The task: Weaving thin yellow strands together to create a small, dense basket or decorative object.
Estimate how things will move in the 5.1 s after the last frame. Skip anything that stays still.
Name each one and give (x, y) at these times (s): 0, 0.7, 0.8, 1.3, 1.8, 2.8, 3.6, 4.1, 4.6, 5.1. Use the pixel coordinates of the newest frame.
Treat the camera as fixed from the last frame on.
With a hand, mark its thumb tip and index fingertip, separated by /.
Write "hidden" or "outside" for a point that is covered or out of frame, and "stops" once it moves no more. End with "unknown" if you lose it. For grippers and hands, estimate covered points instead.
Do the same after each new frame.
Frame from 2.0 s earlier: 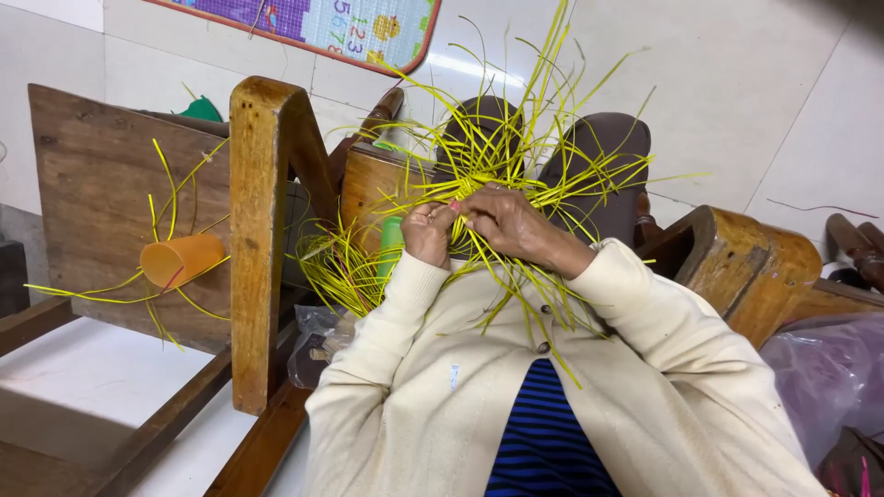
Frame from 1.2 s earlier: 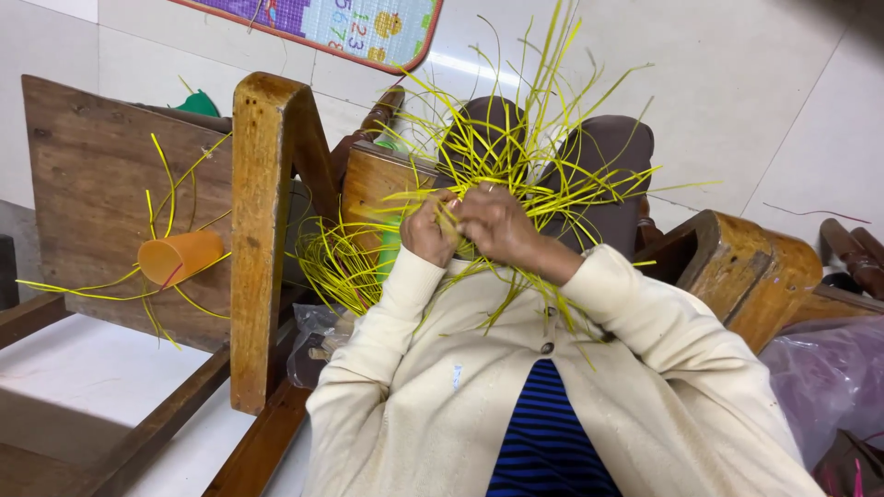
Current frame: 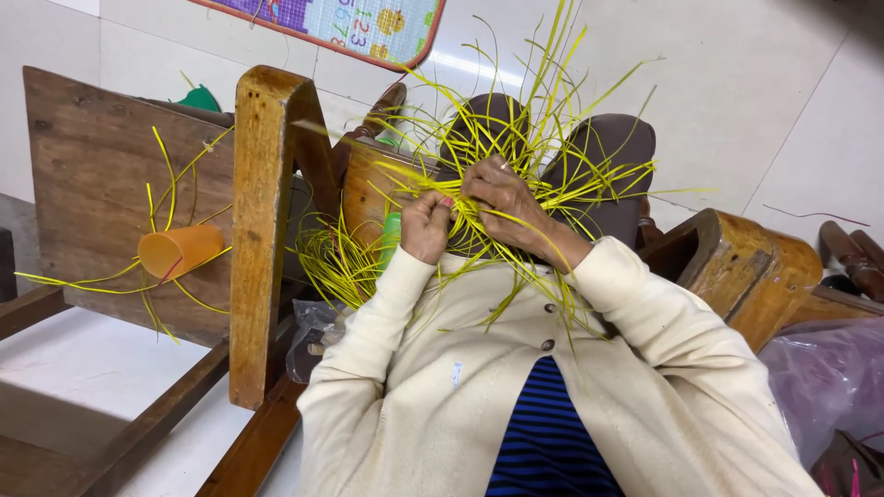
left hand: (447, 198)/(455, 209) (457, 208)/(465, 207) (456, 208)/(463, 204) (466, 212)/(468, 206) (464, 210)/(463, 206) (461, 207)/(463, 198) (453, 205)/(464, 212) (465, 214)/(471, 220) (464, 218)/(471, 222) (460, 207)/(468, 208)
right hand: (474, 195)/(455, 195) (467, 189)/(461, 190) (467, 202)/(475, 212) (476, 207)/(474, 198) (494, 240)/(479, 239) (472, 202)/(468, 205) (476, 206)/(463, 199) (469, 196)/(459, 191) (467, 201)/(464, 200) (469, 224)/(469, 223)

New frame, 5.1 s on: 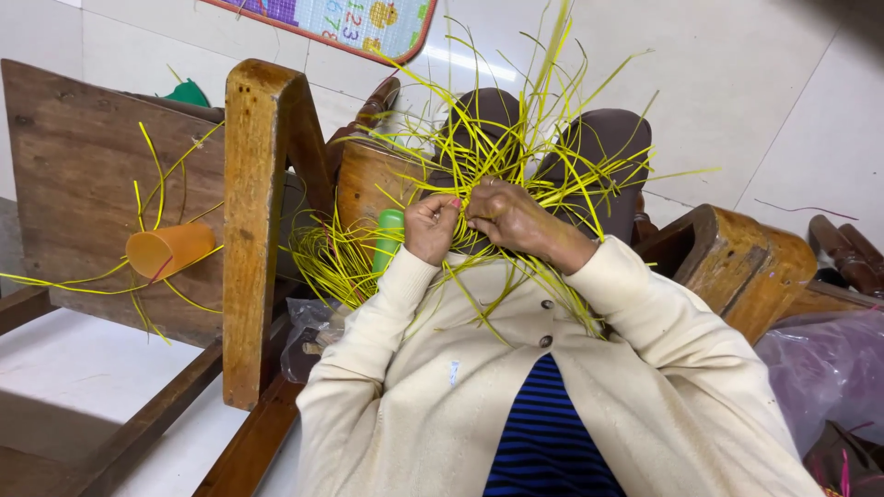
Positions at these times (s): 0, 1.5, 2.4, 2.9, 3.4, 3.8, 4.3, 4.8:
left hand: (455, 202)/(463, 203) (463, 198)/(466, 202) (463, 198)/(459, 175) (452, 193)/(444, 185) (442, 203)/(427, 181) (383, 228)/(378, 232) (453, 194)/(443, 190) (449, 195)/(451, 196)
right hand: (465, 220)/(465, 219) (473, 194)/(467, 193) (476, 187)/(468, 185) (462, 211)/(470, 215) (479, 212)/(464, 191) (484, 207)/(460, 176) (469, 200)/(456, 183) (491, 208)/(457, 177)

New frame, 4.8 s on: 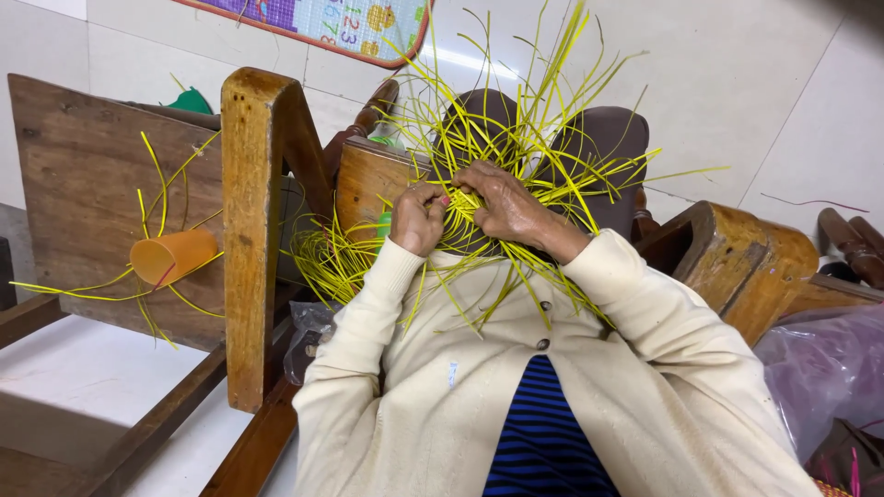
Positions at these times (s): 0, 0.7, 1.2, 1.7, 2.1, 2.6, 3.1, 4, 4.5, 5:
right hand: (486, 209)/(452, 180) (458, 186)/(462, 192) (459, 195)/(464, 195) (456, 206)/(460, 204) (444, 215)/(445, 210) (460, 192)/(461, 198) (453, 200)/(445, 181) (459, 196)/(444, 191) stops

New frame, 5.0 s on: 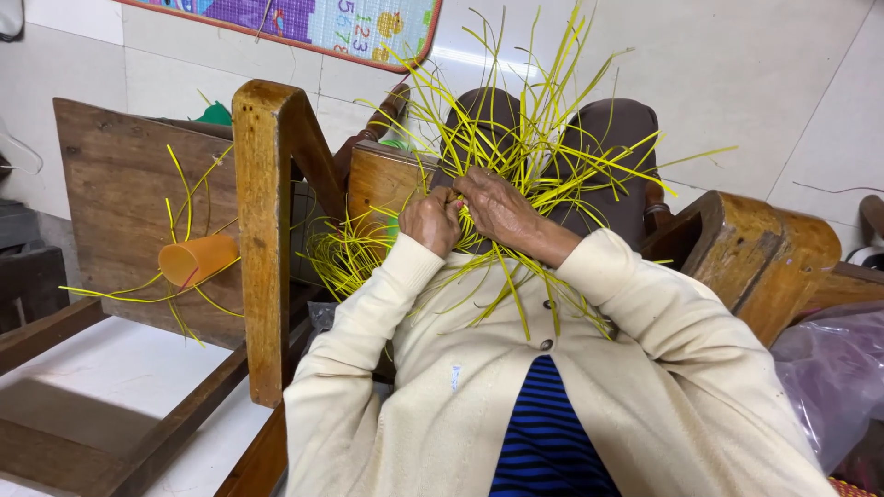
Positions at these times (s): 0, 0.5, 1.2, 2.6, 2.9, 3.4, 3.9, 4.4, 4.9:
left hand: (457, 204)/(451, 202) (447, 189)/(445, 200) (454, 192)/(462, 197) (451, 203)/(462, 202) stops
right hand: (467, 197)/(451, 188) (463, 202)/(449, 200) (496, 241)/(484, 251) (465, 219)/(457, 221) (480, 212)/(486, 226) (473, 190)/(473, 194) (472, 193)/(464, 190) (486, 209)/(488, 217) (489, 208)/(490, 218)

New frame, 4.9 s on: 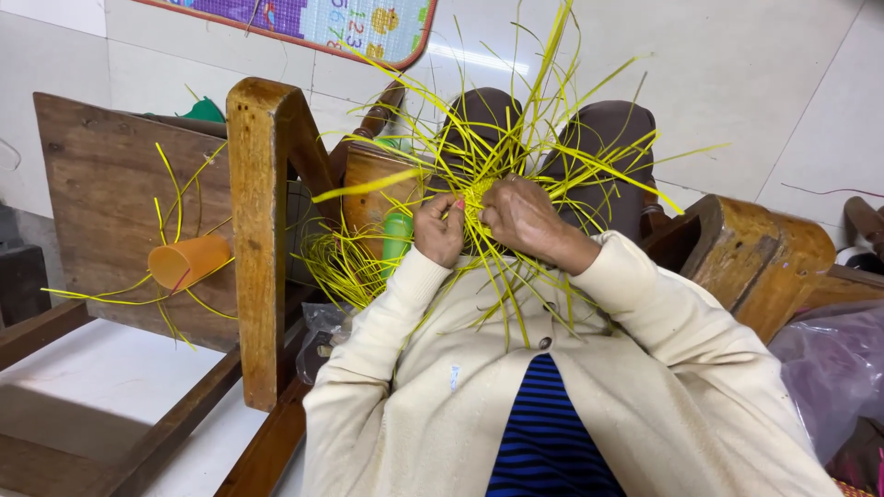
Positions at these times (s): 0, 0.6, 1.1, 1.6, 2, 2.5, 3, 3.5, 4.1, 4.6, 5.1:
right hand: (488, 209)/(489, 219) (468, 190)/(463, 195) (476, 195)/(463, 192) (462, 212)/(451, 218) (477, 192)/(454, 179) (470, 203)/(457, 188) (459, 200)/(453, 200) (470, 192)/(463, 197) (487, 200)/(482, 210) (499, 195)/(484, 197) (488, 200)/(484, 209)

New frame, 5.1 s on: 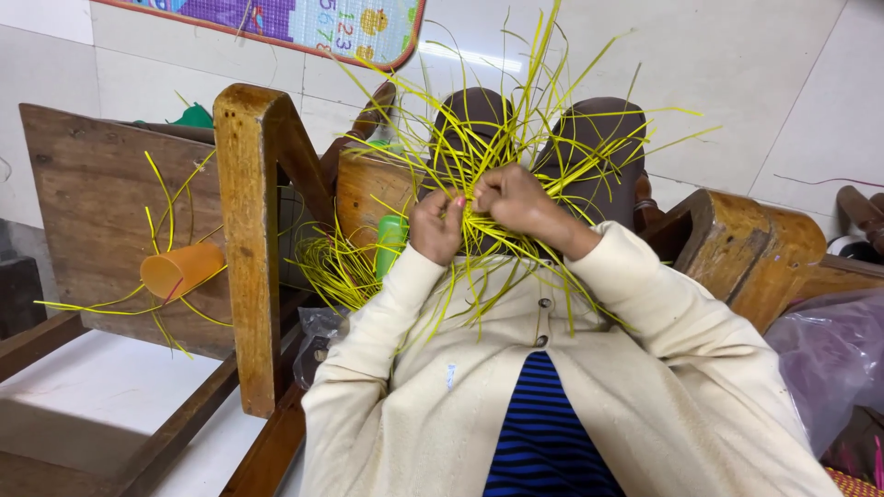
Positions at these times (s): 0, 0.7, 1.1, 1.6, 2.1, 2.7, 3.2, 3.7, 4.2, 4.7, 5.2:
left hand: (457, 198)/(464, 200) (465, 200)/(473, 199) (468, 202)/(465, 197) (466, 201)/(466, 192) (460, 181)/(445, 199) (442, 201)/(451, 208) (445, 206)/(449, 205) (444, 204)/(449, 202) (449, 211)/(454, 205) (449, 205)/(457, 204) (454, 205)/(458, 197)
right hand: (480, 200)/(477, 209) (462, 191)/(461, 197) (493, 229)/(489, 245) (472, 201)/(459, 193) (450, 252)/(434, 254) (473, 187)/(469, 188) (457, 201)/(441, 190) (450, 206)/(459, 210) (453, 190)/(454, 184) (452, 207)/(457, 208) (468, 190)/(465, 177)

